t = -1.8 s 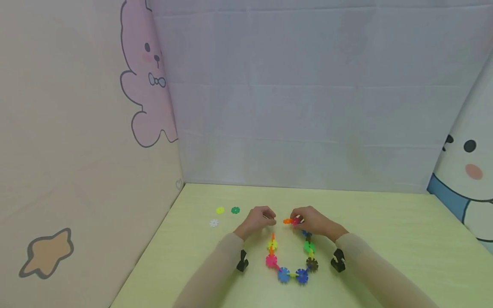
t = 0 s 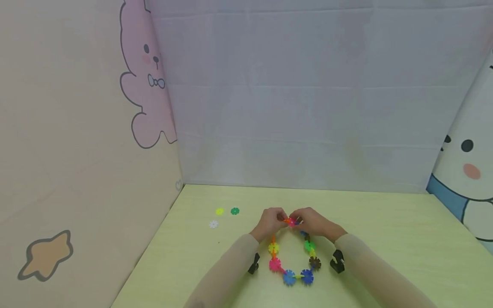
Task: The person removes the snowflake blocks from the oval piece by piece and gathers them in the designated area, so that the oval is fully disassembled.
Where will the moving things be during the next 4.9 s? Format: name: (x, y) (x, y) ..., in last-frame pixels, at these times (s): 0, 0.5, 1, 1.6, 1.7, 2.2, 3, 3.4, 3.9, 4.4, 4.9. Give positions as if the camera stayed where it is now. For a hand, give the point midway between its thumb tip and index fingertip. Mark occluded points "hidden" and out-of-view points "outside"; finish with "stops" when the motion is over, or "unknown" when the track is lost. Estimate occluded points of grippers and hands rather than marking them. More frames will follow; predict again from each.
orange snowflake block: (287, 221) (286, 220) (276, 216) (257, 217) (254, 217) (252, 218) (254, 213) stops
left hand: (287, 223) (285, 222) (276, 218) (257, 217) (255, 218) (250, 218) (251, 213) (250, 215) (266, 222) (278, 225) (282, 224)

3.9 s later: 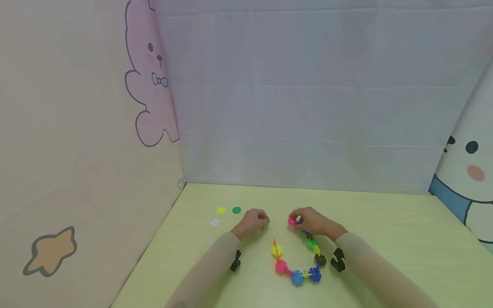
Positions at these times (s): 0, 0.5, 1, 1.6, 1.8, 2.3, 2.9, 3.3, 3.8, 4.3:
chain of colorful snowflake blocks: (314, 274) (315, 273) (315, 274) (316, 269) (321, 265) (326, 259) (327, 256) stops
pink snowflake block: (291, 222) (290, 222) (288, 223) (285, 222) (284, 222) (283, 224) stops
blue snowflake block: (305, 232) (303, 231) (302, 232) (299, 226) (298, 225) (295, 223) stops
left hand: (268, 222) (280, 224) (284, 224) (281, 223) stops

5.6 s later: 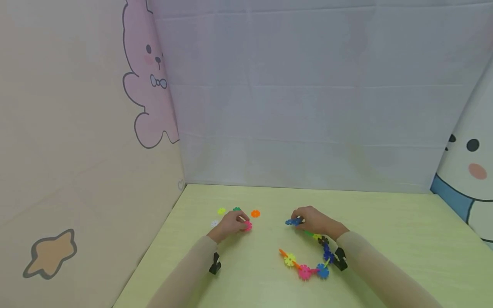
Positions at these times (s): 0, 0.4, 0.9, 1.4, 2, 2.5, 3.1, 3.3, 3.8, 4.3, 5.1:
pink snowflake block: (248, 226) (235, 225) stops
left hand: (248, 225) (235, 225) (231, 222) (236, 216) (262, 218) (278, 220) (283, 223) (283, 223) (286, 223) (286, 222) (282, 220)

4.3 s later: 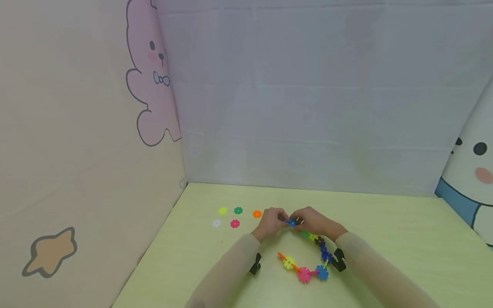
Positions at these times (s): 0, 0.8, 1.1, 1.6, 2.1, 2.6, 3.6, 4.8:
blue snowflake block: (287, 221) (285, 219) (279, 219) (273, 218) (261, 218) (258, 227) stops
left hand: (288, 223) (284, 221) (280, 220) (274, 220) (261, 218) (257, 228) (255, 220) (284, 227)

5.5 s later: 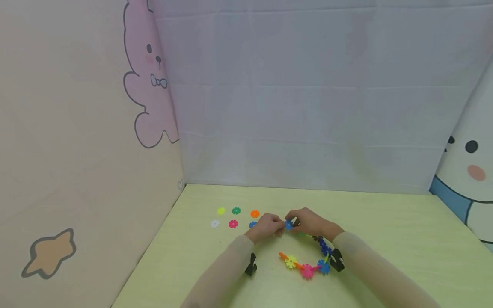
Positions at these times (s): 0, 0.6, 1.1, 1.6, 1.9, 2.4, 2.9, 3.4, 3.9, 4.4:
blue snowflake block: (288, 225) (288, 226) (286, 226) (286, 227) (285, 227) (285, 228) (283, 228) (280, 227) (264, 225) (245, 224)
left hand: (283, 227) (283, 227) (281, 228) (284, 227) (283, 226) (284, 225) (281, 226) (280, 225) (265, 223) (245, 221)

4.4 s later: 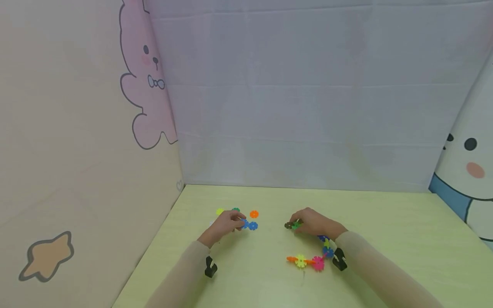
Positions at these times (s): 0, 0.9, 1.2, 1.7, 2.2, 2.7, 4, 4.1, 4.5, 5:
blue snowflake block: (244, 224) (213, 235) (210, 238) stops
left hand: (244, 222) (212, 232) (209, 235) (211, 233) (225, 225) (249, 223) (281, 228) stops

